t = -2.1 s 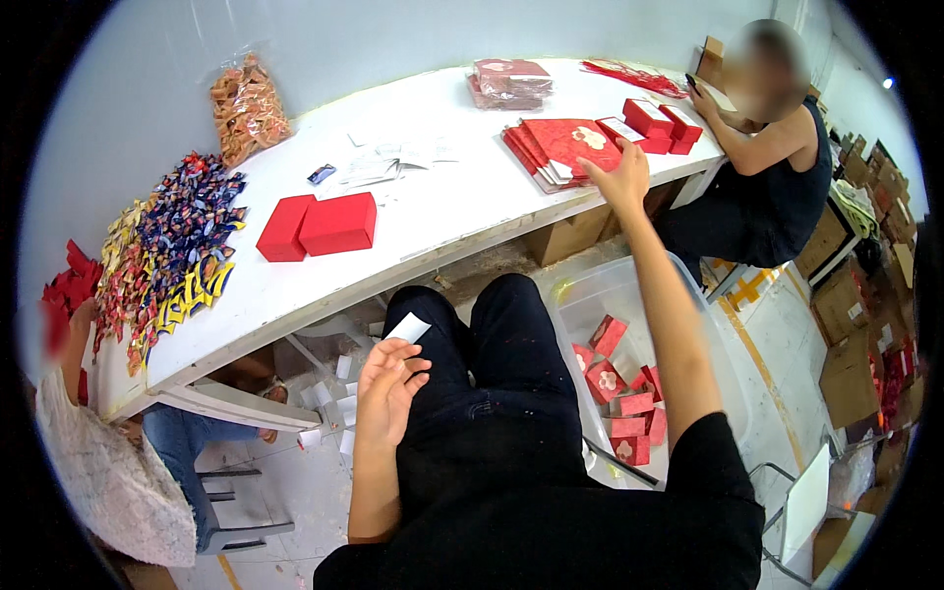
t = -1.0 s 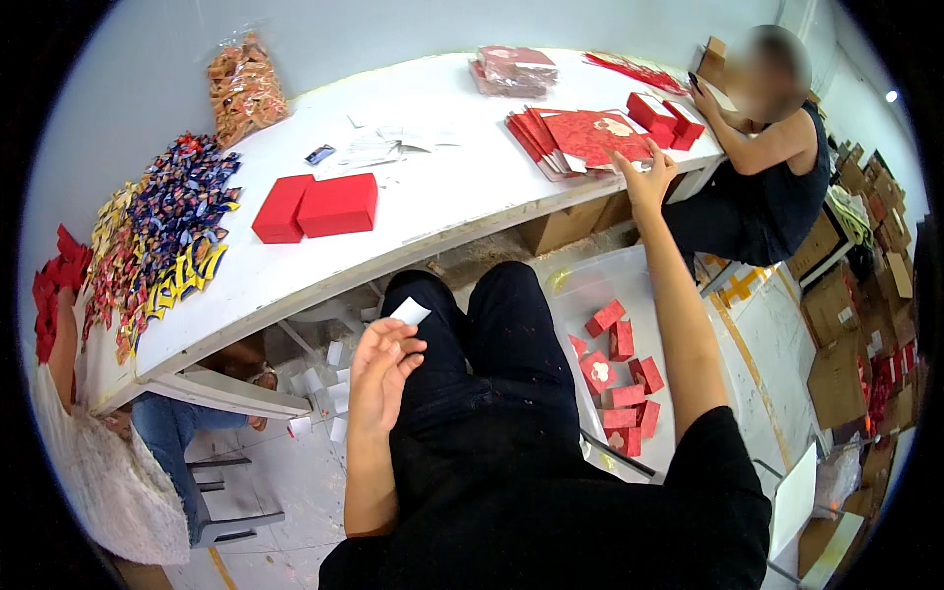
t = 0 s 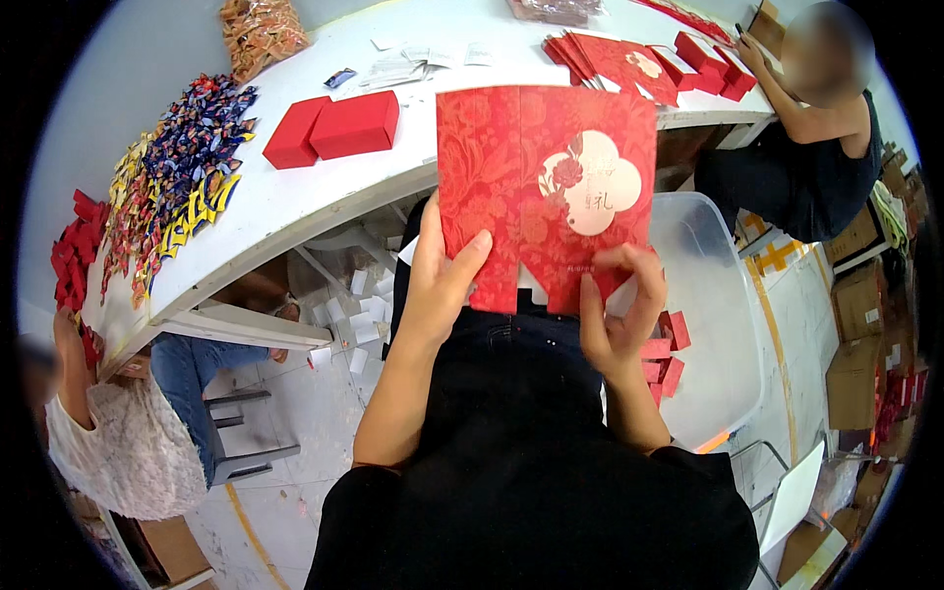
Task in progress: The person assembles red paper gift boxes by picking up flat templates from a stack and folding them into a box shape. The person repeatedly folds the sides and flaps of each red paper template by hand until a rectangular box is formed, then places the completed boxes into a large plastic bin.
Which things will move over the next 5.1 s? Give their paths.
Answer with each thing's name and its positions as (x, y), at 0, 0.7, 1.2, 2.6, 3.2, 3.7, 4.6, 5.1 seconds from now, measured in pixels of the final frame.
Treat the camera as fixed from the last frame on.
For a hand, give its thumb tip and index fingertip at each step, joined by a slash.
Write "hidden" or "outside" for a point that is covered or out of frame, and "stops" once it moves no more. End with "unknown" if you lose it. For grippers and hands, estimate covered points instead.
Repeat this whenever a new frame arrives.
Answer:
red patterned paper gift box: (546, 195) (570, 253) (516, 272) (556, 277) (543, 282) (531, 285) (525, 286) (511, 300)
left hand: (485, 232)/(461, 182) (535, 307)/(538, 262) (465, 237)/(475, 224) (506, 301)/(509, 234) (496, 275)/(497, 237) (494, 273)/(500, 249) (494, 259)/(497, 240) (510, 305)/(501, 265)
right hand: (587, 282)/(622, 244) (598, 264)/(604, 218) (605, 245)/(604, 206) (598, 269)/(601, 209) (588, 282)/(596, 211) (559, 295)/(553, 283) (567, 271)/(553, 263) (588, 242)/(559, 250)

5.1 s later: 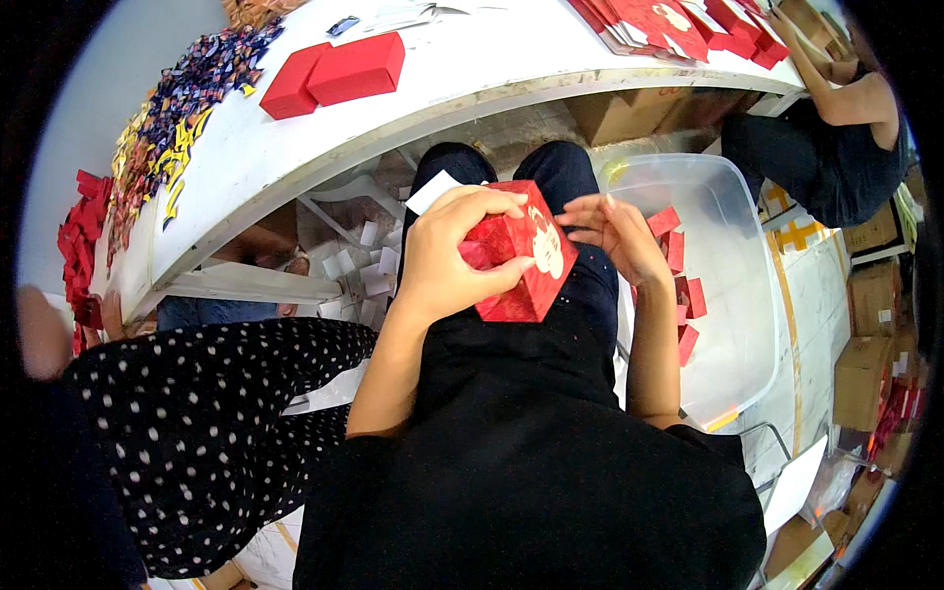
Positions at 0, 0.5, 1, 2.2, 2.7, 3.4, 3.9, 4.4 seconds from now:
red patterned paper gift box: (519, 251) (558, 264) (561, 234) (541, 249) (530, 259) (535, 263) (537, 270) (532, 274)
left hand: (517, 257)/(508, 212) (507, 258)/(506, 198) (476, 236)/(458, 165) (417, 245)/(426, 169) (421, 251)/(432, 174) stops
right hand: (605, 193)/(574, 199) (601, 240)/(566, 221) (613, 240)/(597, 210) (586, 234)/(590, 209) (586, 235)/(588, 237) (603, 233)/(609, 221) (604, 241)/(612, 244) (608, 253)/(583, 236)

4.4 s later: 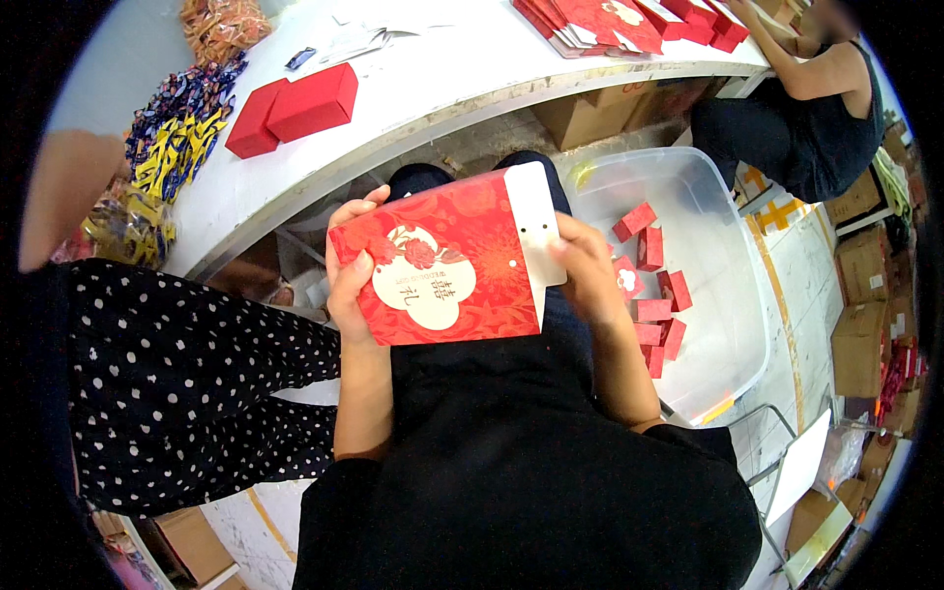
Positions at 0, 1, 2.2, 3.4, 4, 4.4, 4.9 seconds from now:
red patterned paper gift box: (447, 258) (553, 199) (679, 262) stops
red patterned paper gift box: (612, 22) (612, 22) (633, 15) (548, 221) (526, 233) (486, 231) (544, 248)
right hand: (543, 239)/(519, 228) (604, 212)/(585, 187) (641, 38)/(693, 37) (584, 229)/(597, 177) (617, 193)/(573, 187) (558, 272)/(582, 201) (582, 291)/(582, 194)

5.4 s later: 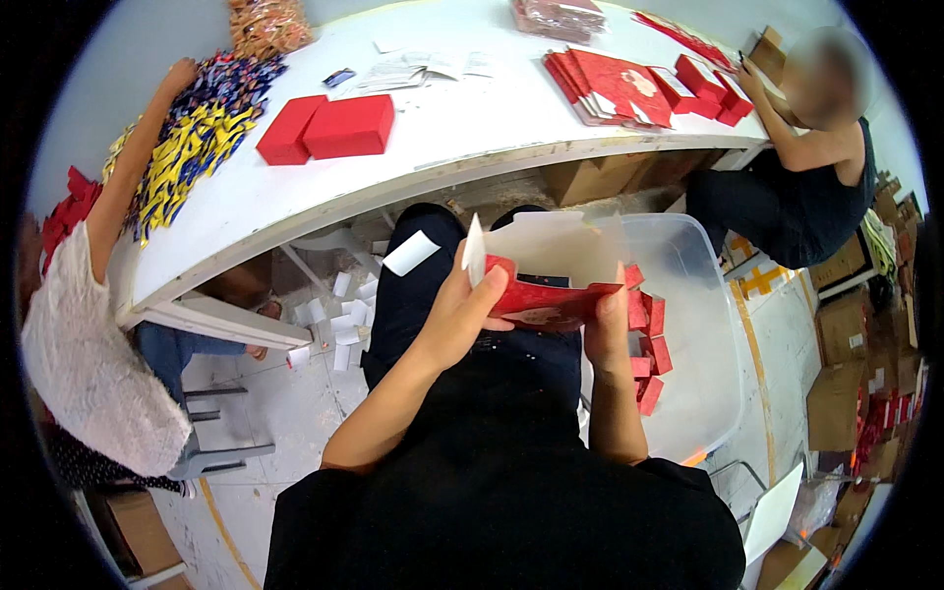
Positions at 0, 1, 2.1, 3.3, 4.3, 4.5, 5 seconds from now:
red patterned paper gift box: (543, 280) (529, 288) (527, 264) (536, 280) (527, 282) (517, 273) (560, 283)
left hand: (499, 268)/(498, 240) (491, 263)/(499, 237) (505, 286)/(508, 242) (496, 251)/(510, 225) (489, 269)/(502, 222) (506, 253)/(494, 234) (533, 322)/(532, 235)
right hand: (610, 295)/(589, 231) (580, 301)/(588, 224) (539, 287)/(555, 247) (590, 273)/(563, 251) (569, 276)/(559, 261) (544, 291)/(530, 280) (655, 280)/(600, 249)

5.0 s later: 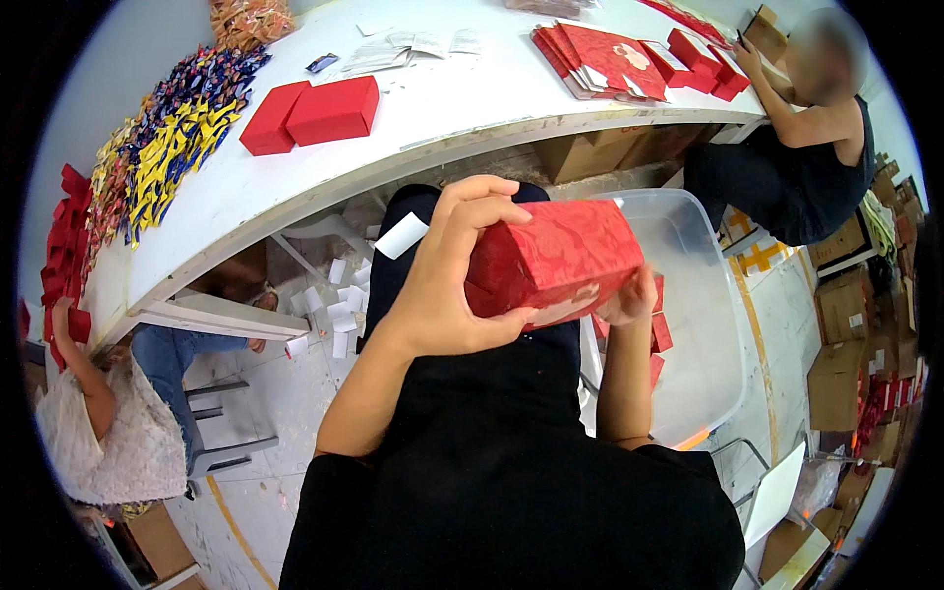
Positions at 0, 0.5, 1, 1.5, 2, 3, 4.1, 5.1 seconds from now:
red patterned paper gift box: (553, 263) (569, 301) (563, 294) (551, 290) (485, 273) (471, 269) (467, 274) (474, 284)
left hand: (526, 305)/(521, 214) (576, 357)/(555, 273) (569, 350)/(554, 297) (533, 317)/(498, 187) (444, 250)/(429, 216) (402, 244)/(405, 211) (397, 249)/(407, 215) (396, 263)/(410, 226)
right hand: (651, 256)/(594, 225) (585, 259)/(539, 241) (572, 268)/(535, 246) (593, 265)/(543, 240) (560, 290)/(565, 275) (550, 261)/(567, 226) (563, 260)/(569, 254) (567, 257)/(575, 256)

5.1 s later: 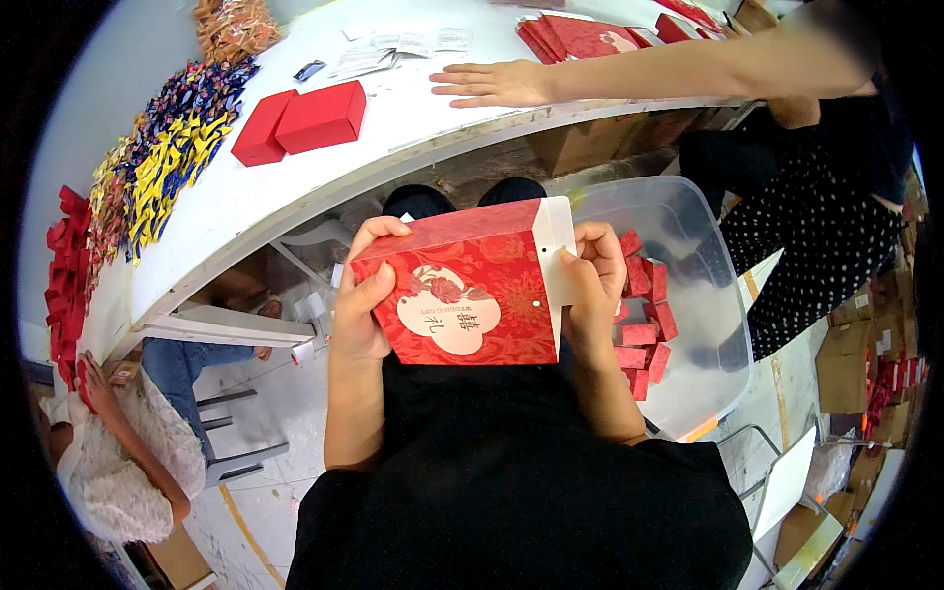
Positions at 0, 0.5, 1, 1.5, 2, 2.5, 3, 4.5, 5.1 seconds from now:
red patterned paper gift box: (463, 285) (437, 283) (442, 292) (430, 283) (459, 237) (660, 233) (596, 306) stops
red patterned paper gift box: (597, 38) (597, 38) (597, 38) (597, 38) (597, 38) (597, 38) (597, 38) (555, 23) (478, 230)
left hand: (385, 267)/(399, 229) (365, 257)/(380, 231) (376, 264)/(387, 233) (364, 248)/(382, 230) (382, 247)/(394, 225) (445, 274)/(445, 242) (421, 265)/(428, 246) (391, 236)/(409, 211) (438, 229)/(421, 187)
right hand: (560, 251)/(569, 250) (540, 261)/(537, 252) (521, 272)/(526, 247) (526, 275)/(527, 268) (490, 258)/(510, 217) (676, 261)/(667, 240) (592, 171)/(616, 165) (588, 71)/(601, 19) (630, 224)/(642, 172)

